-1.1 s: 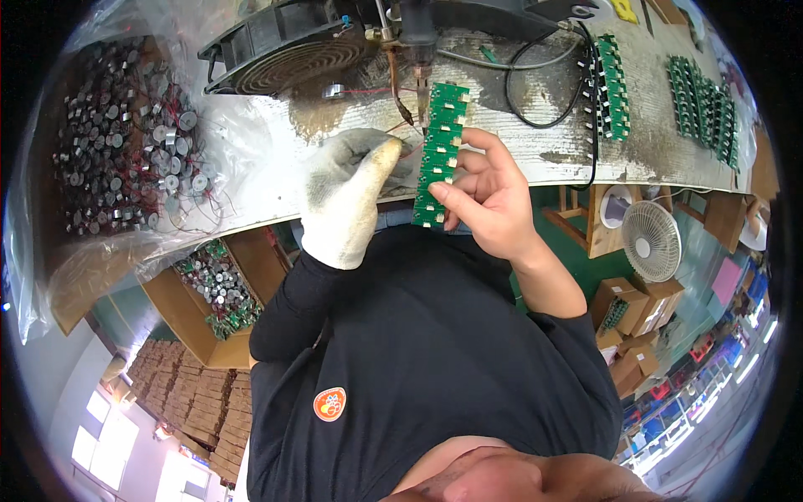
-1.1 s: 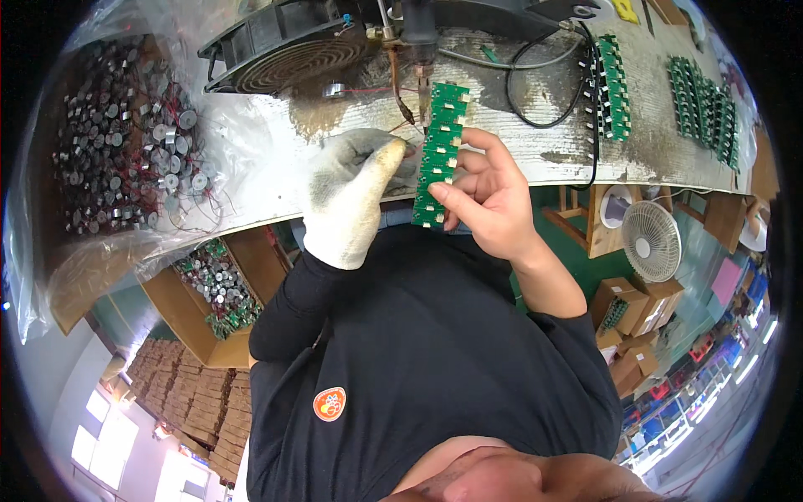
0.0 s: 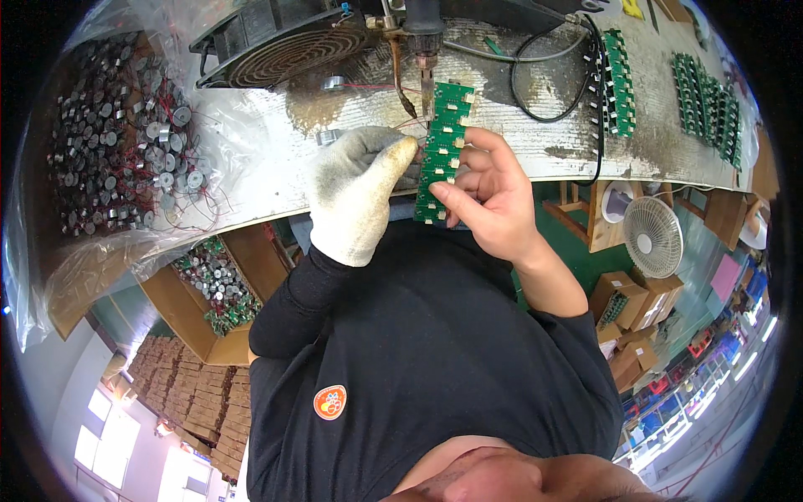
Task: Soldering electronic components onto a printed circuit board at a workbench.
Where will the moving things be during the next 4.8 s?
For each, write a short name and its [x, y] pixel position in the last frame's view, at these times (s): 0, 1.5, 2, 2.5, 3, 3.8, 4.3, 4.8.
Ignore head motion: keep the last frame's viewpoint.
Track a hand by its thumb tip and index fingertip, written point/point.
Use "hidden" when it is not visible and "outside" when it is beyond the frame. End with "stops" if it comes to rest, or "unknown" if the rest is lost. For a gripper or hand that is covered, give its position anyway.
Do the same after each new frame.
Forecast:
green circuit board strip: [443, 153] [457, 127] [445, 125] [443, 124] [443, 121] [443, 124] [445, 126] [444, 131]
small silver wired motor: [329, 137] [334, 97] [322, 98] [323, 99] [322, 98] [324, 98] [334, 97] [331, 98]
small silver wired motor: hidden hidden hidden [306, 161] [319, 156] [318, 140] stops
left hand: [404, 146]/[406, 142] [230, 200]/[222, 192] [355, 166]/[346, 151] [397, 161]/[394, 154] [409, 169]/[405, 158] [402, 138]/[406, 137] [399, 139]/[406, 137] [404, 143]/[412, 143]
right hand: [440, 192]/[454, 136] [447, 165]/[468, 105] [436, 179]/[459, 104] [439, 180]/[456, 106] [439, 175]/[455, 101] [438, 182]/[455, 105] [439, 184]/[458, 108] [440, 189]/[455, 113]

